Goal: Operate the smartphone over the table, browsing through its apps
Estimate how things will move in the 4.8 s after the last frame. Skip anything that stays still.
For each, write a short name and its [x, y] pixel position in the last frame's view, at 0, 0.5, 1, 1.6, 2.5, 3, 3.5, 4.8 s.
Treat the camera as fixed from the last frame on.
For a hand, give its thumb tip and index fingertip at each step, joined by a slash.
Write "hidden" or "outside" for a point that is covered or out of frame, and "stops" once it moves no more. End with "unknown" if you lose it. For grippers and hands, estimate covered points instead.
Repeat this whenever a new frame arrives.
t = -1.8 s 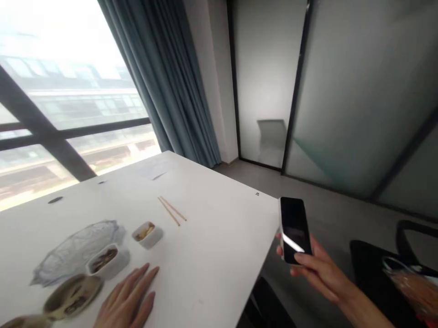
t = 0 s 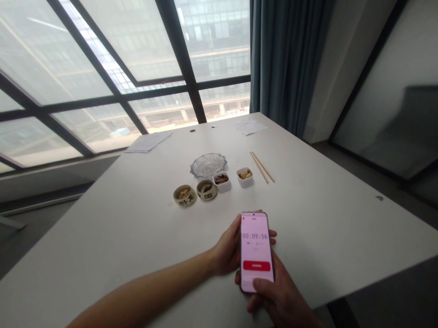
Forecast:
left hand: [242, 213]/[264, 216] [241, 212]/[258, 210] [238, 210]/[255, 205] [234, 207]/[251, 201] [235, 208]/[251, 203] [237, 210]/[251, 203] [250, 233]/[247, 199] [245, 232]/[243, 201]
right hand: [251, 280]/[251, 242] [260, 298]/[248, 241] [258, 295]/[249, 242] [258, 296]/[249, 244] [258, 297]/[249, 244] [263, 268]/[249, 244] [262, 277]/[252, 241] [263, 285]/[257, 235]

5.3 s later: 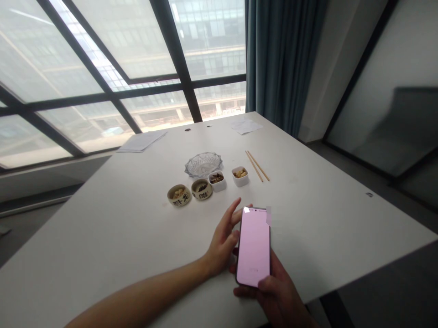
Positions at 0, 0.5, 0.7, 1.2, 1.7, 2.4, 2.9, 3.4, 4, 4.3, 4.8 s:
left hand: [240, 231]/[238, 201] [244, 236]/[239, 200] [251, 249]/[255, 210] [248, 235]/[251, 219] [252, 250]/[247, 205] [248, 247]/[247, 206] [247, 257]/[249, 207] [249, 249]/[249, 206] [251, 241]/[248, 207] [251, 242]/[248, 207] [251, 245]/[248, 207]
right hand: [258, 284]/[251, 234] [260, 283]/[251, 236] [265, 278]/[255, 234] [261, 279]/[249, 241] [262, 279]/[250, 239] [261, 274]/[250, 237] [265, 254]/[253, 235] [261, 275]/[251, 239] [261, 272]/[252, 235] [261, 268]/[252, 236] [265, 253]/[251, 238]

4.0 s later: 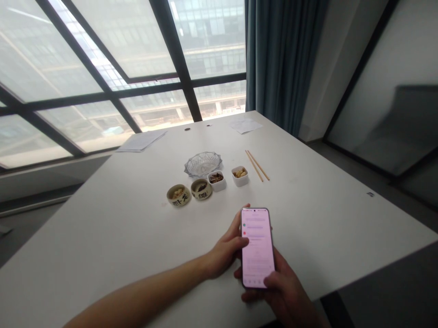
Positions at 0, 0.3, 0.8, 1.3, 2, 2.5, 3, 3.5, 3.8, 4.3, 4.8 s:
left hand: [250, 241]/[248, 207] [251, 243]/[247, 207] [250, 245]/[248, 207] [250, 246]/[248, 207] [250, 246]/[247, 206] [250, 246]/[247, 207] [256, 254]/[249, 207] [247, 224]/[250, 226] [244, 221]/[249, 227] [247, 225]/[250, 225] [248, 228]/[257, 218]
right hand: [260, 273]/[252, 235] [261, 269]/[252, 236] [265, 254]/[251, 238] [262, 265]/[252, 237] [261, 273]/[249, 241] [263, 273]/[250, 243] [261, 263]/[251, 237] [255, 271]/[248, 241] [257, 274]/[248, 243] [257, 276]/[247, 242] [266, 276]/[252, 237]

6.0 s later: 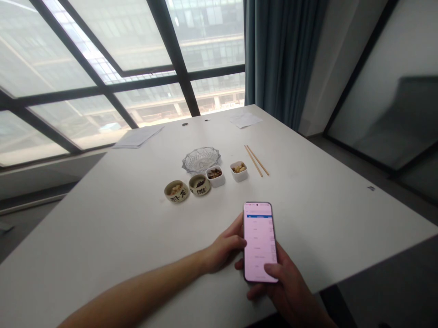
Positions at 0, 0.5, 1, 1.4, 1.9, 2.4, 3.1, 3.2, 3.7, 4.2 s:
left hand: [249, 248]/[261, 213] [254, 256]/[256, 212] [255, 258]/[253, 210] [253, 235]/[256, 219] [249, 228]/[254, 213] [248, 228]/[257, 212] [251, 244]/[257, 213] [251, 244]/[258, 213] [251, 249]/[258, 212] [251, 249]/[257, 213]
right hand: [264, 263]/[255, 231] [272, 253]/[254, 231] [272, 243]/[253, 232] [270, 247]/[251, 232] [261, 270]/[250, 233] [271, 242]/[250, 232] [262, 266]/[250, 232] [265, 250]/[251, 230] [265, 282]/[250, 232] [264, 278]/[250, 232]

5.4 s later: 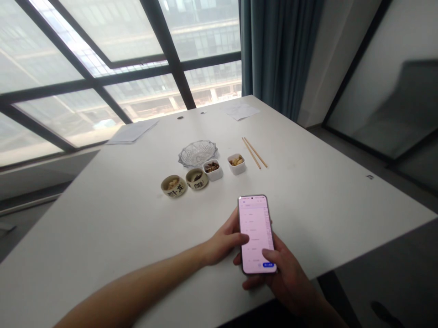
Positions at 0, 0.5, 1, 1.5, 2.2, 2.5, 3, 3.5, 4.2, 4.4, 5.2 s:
left hand: [251, 241]/[257, 208] [253, 232]/[255, 209] [252, 237]/[258, 207] [251, 231]/[257, 207] [251, 235]/[257, 208] [248, 221]/[256, 207] [250, 237]/[257, 208] [251, 241]/[257, 208] [252, 238]/[258, 209] [251, 226]/[257, 208] [256, 246]/[257, 210]
right hand: [260, 250]/[249, 225] [259, 252]/[248, 225] [262, 268]/[249, 223] [263, 271]/[248, 223] [262, 270]/[249, 223] [262, 271]/[248, 224] [261, 262]/[248, 224] [261, 244]/[248, 224] [264, 260]/[249, 225] [265, 271]/[248, 225] [261, 261]/[248, 226]

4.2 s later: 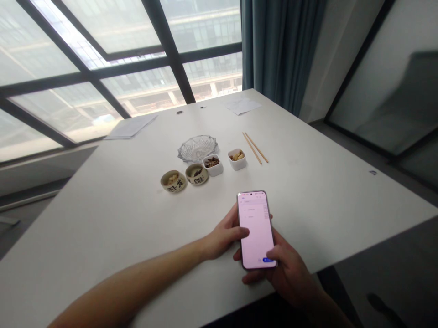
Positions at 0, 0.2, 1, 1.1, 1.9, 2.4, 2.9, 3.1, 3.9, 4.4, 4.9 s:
left hand: [253, 233]/[258, 204] [252, 221]/[258, 203] [256, 241]/[258, 205] [255, 239]/[258, 206] [255, 239]/[259, 205] [252, 234]/[258, 204] stops
right hand: [265, 255]/[249, 220] [266, 266]/[248, 220] [262, 256]/[248, 221] [262, 256]/[247, 220] [262, 258]/[248, 221] [263, 262]/[248, 220] stops

